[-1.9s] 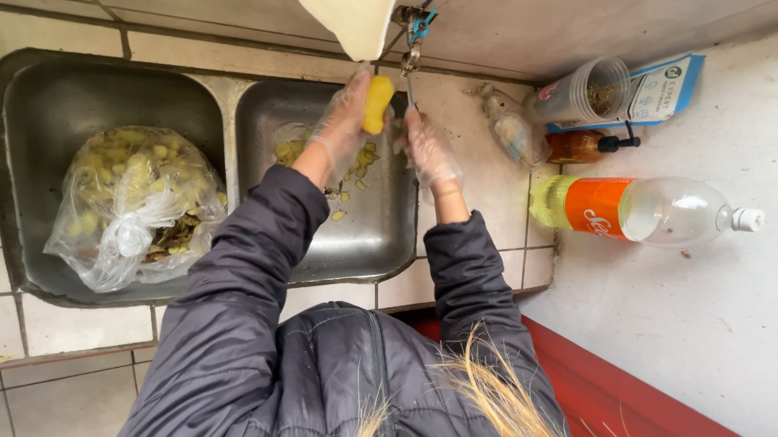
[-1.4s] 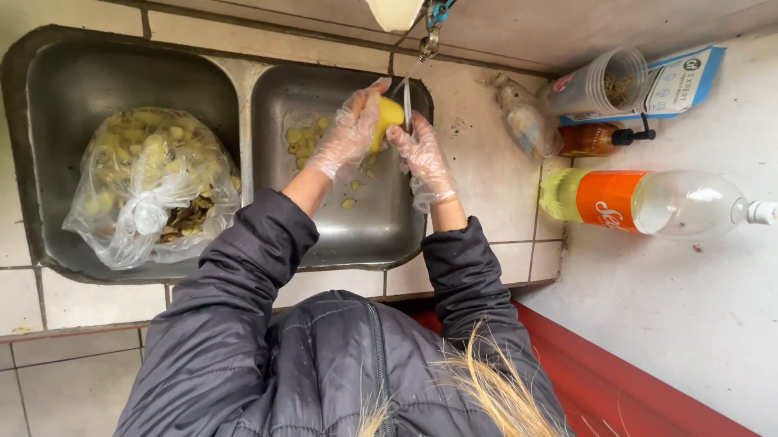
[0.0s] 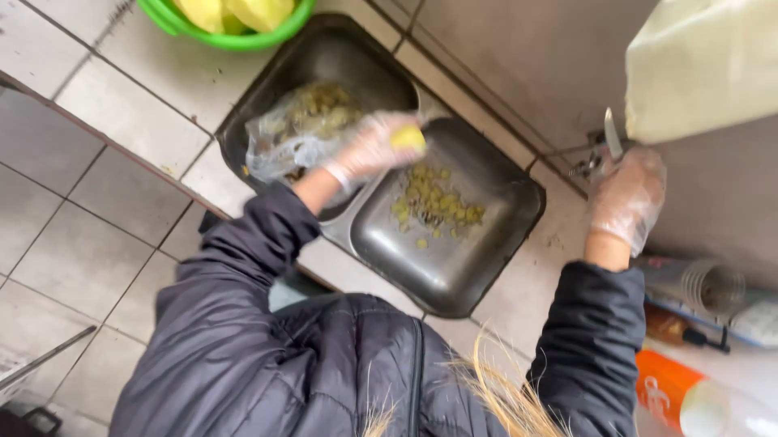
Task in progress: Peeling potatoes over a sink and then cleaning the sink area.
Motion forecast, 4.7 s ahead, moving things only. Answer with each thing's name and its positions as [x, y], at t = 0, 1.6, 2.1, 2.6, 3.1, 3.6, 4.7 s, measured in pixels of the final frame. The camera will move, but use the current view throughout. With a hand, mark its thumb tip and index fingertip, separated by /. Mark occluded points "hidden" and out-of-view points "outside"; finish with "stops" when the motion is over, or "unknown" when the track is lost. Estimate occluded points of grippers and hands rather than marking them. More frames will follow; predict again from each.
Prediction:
dark-handled paring knife: [613, 140] [541, 253] [540, 280] stops
clear plastic bag of peels: [304, 131] [304, 131] [304, 131] [301, 120] [312, 122] [312, 128] [343, 127]
pile of potato peels: [434, 203] [434, 203] [408, 183] [381, 193] [359, 233] [358, 185] hidden
small bunch of potato peel scraps: hidden hidden hidden hidden [417, 204] [417, 204] [389, 230]
left hand: [416, 154]/[420, 119] [251, 42]/[258, 30] [290, 166]/[292, 111] [286, 150]/[286, 116] [297, 104]/[296, 91] [326, 91]/[322, 78] [327, 101]/[324, 85]
right hand: [600, 151]/[623, 163] [532, 269]/[538, 266] [414, 178]/[439, 179] [382, 162]/[411, 142] [347, 235]/[349, 227] [345, 192]/[350, 184] [401, 224]/[409, 220]

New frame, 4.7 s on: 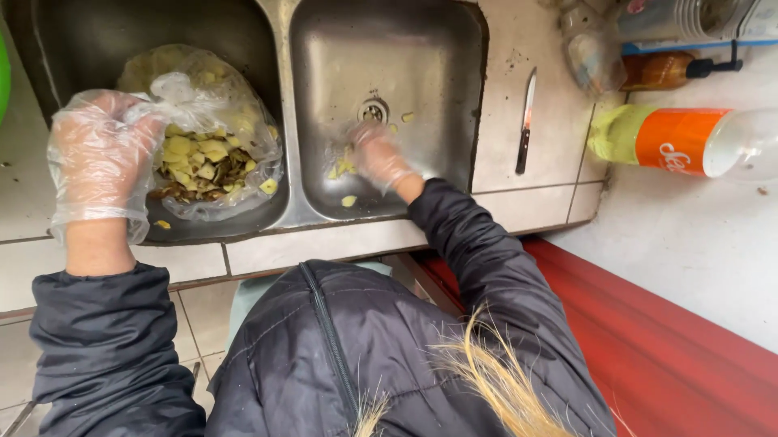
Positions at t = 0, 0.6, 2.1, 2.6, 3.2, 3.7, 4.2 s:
clear plastic bag of peels: [204, 134] [199, 138] [189, 150] [184, 153] [92, 211] [90, 201] [90, 201]
small bunch of potato peel scraps: [344, 163] [339, 164] [338, 198] [341, 199] hidden hidden hidden
left hand: [157, 122]/[135, 103] [152, 126]/[129, 107] [143, 132]/[124, 111] [148, 119]/[128, 100] [131, 229]/[105, 207] [120, 272]/[103, 261] [81, 265]/[63, 249]
right hand: [351, 149]/[356, 138] [364, 131]/[374, 109] [321, 207]/[331, 205] [319, 191]/[329, 201] [200, 200]/[218, 181] [69, 334]/[127, 283] outside

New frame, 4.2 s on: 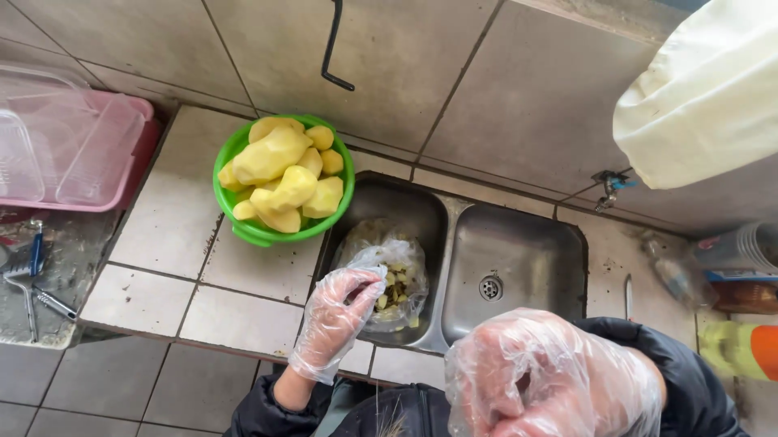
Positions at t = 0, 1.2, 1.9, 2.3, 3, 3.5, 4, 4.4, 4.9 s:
left hand: [379, 288]/[377, 277] [368, 300]/[365, 288] [396, 285]/[385, 254] [401, 290]/[400, 285] [399, 258]/[399, 257] [432, 296]/[421, 283] [452, 323]/[461, 319] [457, 334]/[458, 332] [283, 304]/[278, 304]
right hand: outside/[516, 401] [435, 310]/[453, 303] [400, 284]/[393, 274] [414, 281]/[406, 274] [454, 246]/[399, 258] [470, 252]/[434, 251] [449, 241]/[432, 233] [442, 244]/[437, 238] [383, 309]/[373, 307]

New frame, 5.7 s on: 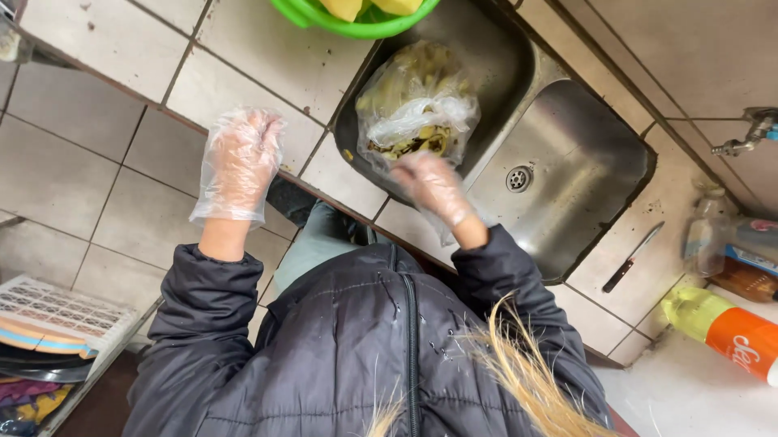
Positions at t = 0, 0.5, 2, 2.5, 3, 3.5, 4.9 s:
left hand: [281, 129]/[278, 125] [280, 183]/[293, 164] [392, 157]/[387, 150] [397, 149]/[394, 142] [382, 143]/[388, 140] [387, 163]/[386, 159] [355, 150]/[352, 143]
right hand: [393, 178]/[395, 170] [360, 184]/[364, 166] [454, 219]/[460, 219] [445, 147]/[451, 124] [391, 184]/[399, 178] [426, 139]/[427, 115] [482, 96]/[497, 80]

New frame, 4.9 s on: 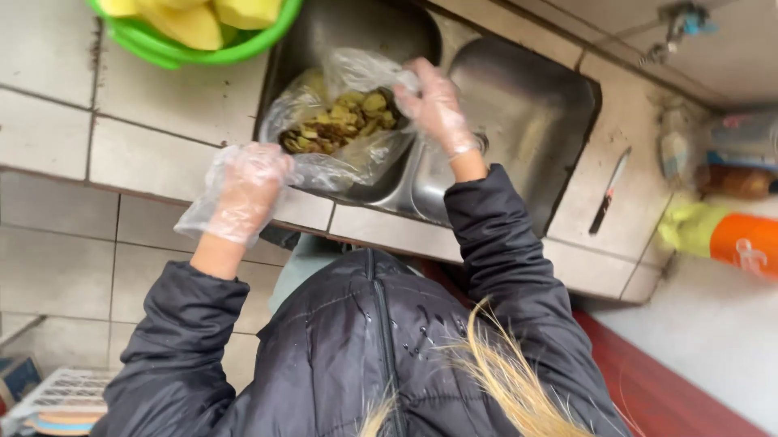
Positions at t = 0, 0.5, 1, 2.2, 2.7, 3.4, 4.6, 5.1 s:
dark-handled paring knife: [609, 192] [609, 192] [609, 192] [609, 192] [609, 192] [609, 192] [610, 197] [571, 141]
clear plastic bag of peels: [340, 124] [350, 124] [363, 135] [363, 134] [357, 137] [361, 136] [355, 142] [349, 138]
clear dish soap bottle: [681, 148] hidden hidden [698, 151] [685, 172] [705, 161] stops
left hand: [287, 178]/[283, 173] [335, 182]/[340, 165] [395, 190]/[385, 188] [396, 194]/[387, 190] [399, 197]/[387, 193] [393, 201]/[385, 196] [386, 199]/[379, 192] [356, 206]/[348, 207]
right hand: [392, 90]/[403, 70] [406, 161]/[412, 135] [578, 188]/[612, 182] [678, 152]/[710, 150] [689, 172]/[728, 183] [695, 165]/[724, 169] [582, 206]/[594, 203] [559, 159]/[540, 169]

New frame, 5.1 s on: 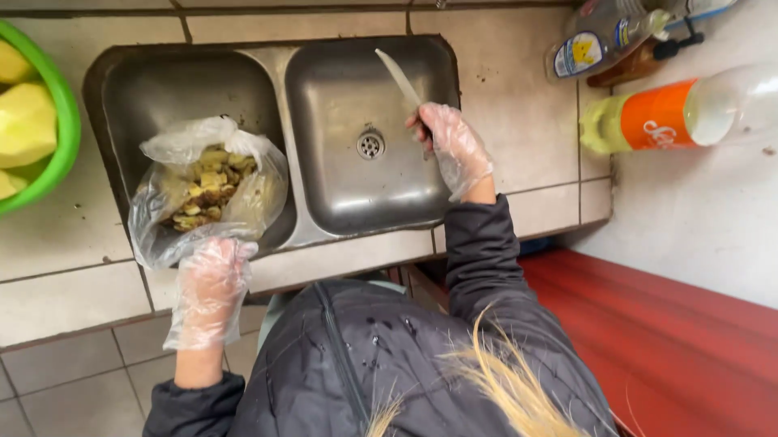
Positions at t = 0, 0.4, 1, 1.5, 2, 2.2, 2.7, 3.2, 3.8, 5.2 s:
dark-handled paring knife: [410, 97] [261, 202] [111, 330] outside outside [10, 309] hidden hidden hidden hidden
clear plastic bag of peels: [209, 191] [187, 202] [187, 202] [187, 202] [187, 202] [187, 202] hidden hidden hidden hidden
left hand: [242, 252]/[233, 257] [282, 209]/[273, 186] [120, 303]/[121, 290] outside outside [3, 281]/[45, 295] outside outside outside outside
right hand: [421, 118]/[413, 135] [309, 192]/[313, 202] [345, 188]/[361, 163] [15, 328]/outside [106, 221]/[93, 208] [87, 233]/[86, 222] outside outside outside outside

